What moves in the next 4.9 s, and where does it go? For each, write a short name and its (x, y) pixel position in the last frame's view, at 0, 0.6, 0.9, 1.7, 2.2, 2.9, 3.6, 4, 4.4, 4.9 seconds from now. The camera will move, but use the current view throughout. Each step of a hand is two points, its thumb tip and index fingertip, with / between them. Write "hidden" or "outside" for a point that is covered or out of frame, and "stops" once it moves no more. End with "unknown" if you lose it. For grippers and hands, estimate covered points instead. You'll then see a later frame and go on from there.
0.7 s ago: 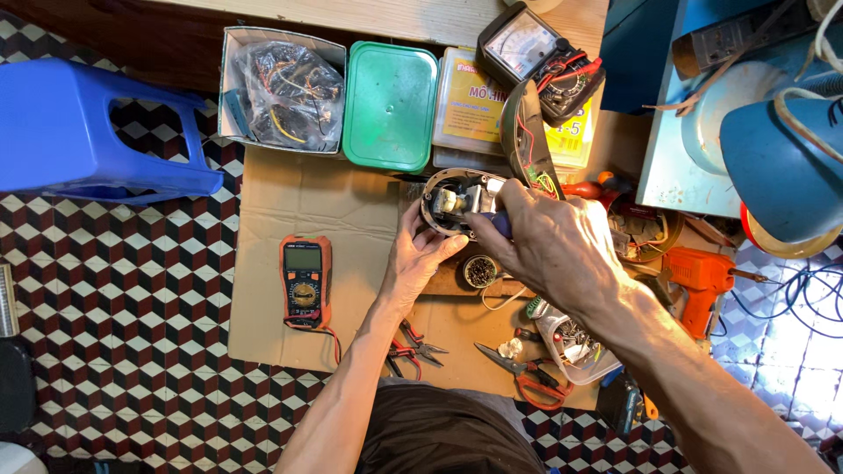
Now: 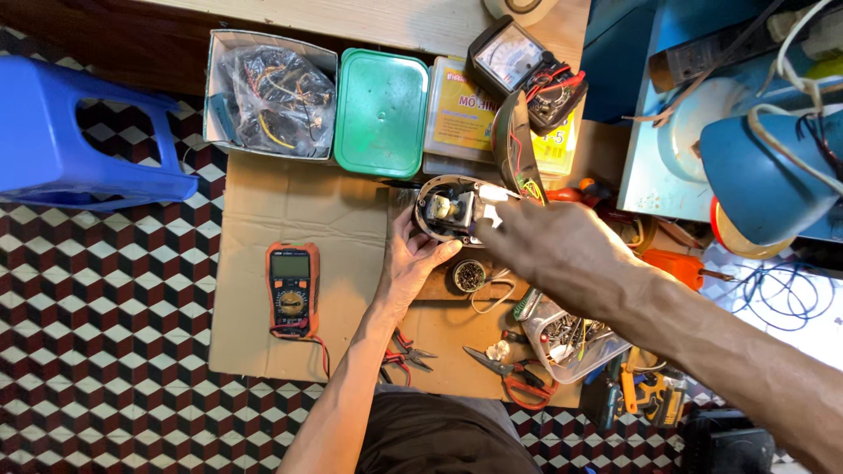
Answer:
right hand: (492, 259)/(490, 222) (512, 257)/(493, 230) (501, 247)/(520, 238) (503, 233)/(526, 233) (494, 238)/(509, 231) (498, 246)/(526, 237) (512, 259)/(504, 227) (493, 238)/(510, 243) (500, 230)/(514, 235) (493, 236)/(510, 232)

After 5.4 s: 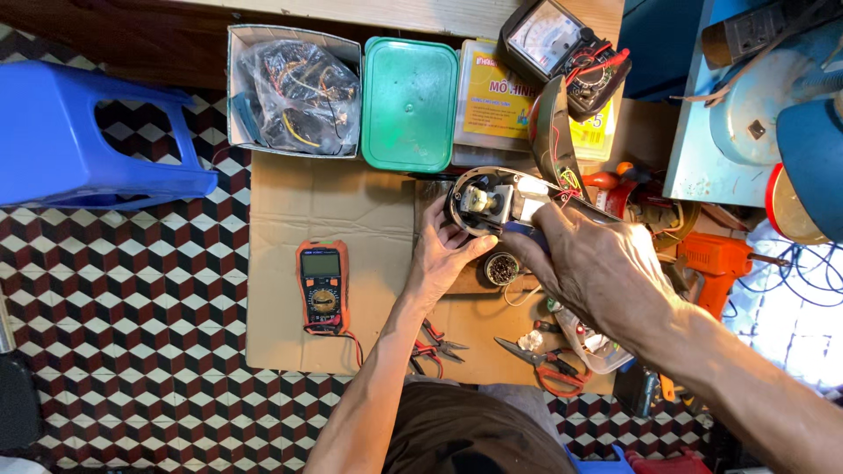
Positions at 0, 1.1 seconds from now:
right hand: (516, 248)/(539, 224) (514, 249)/(523, 210)

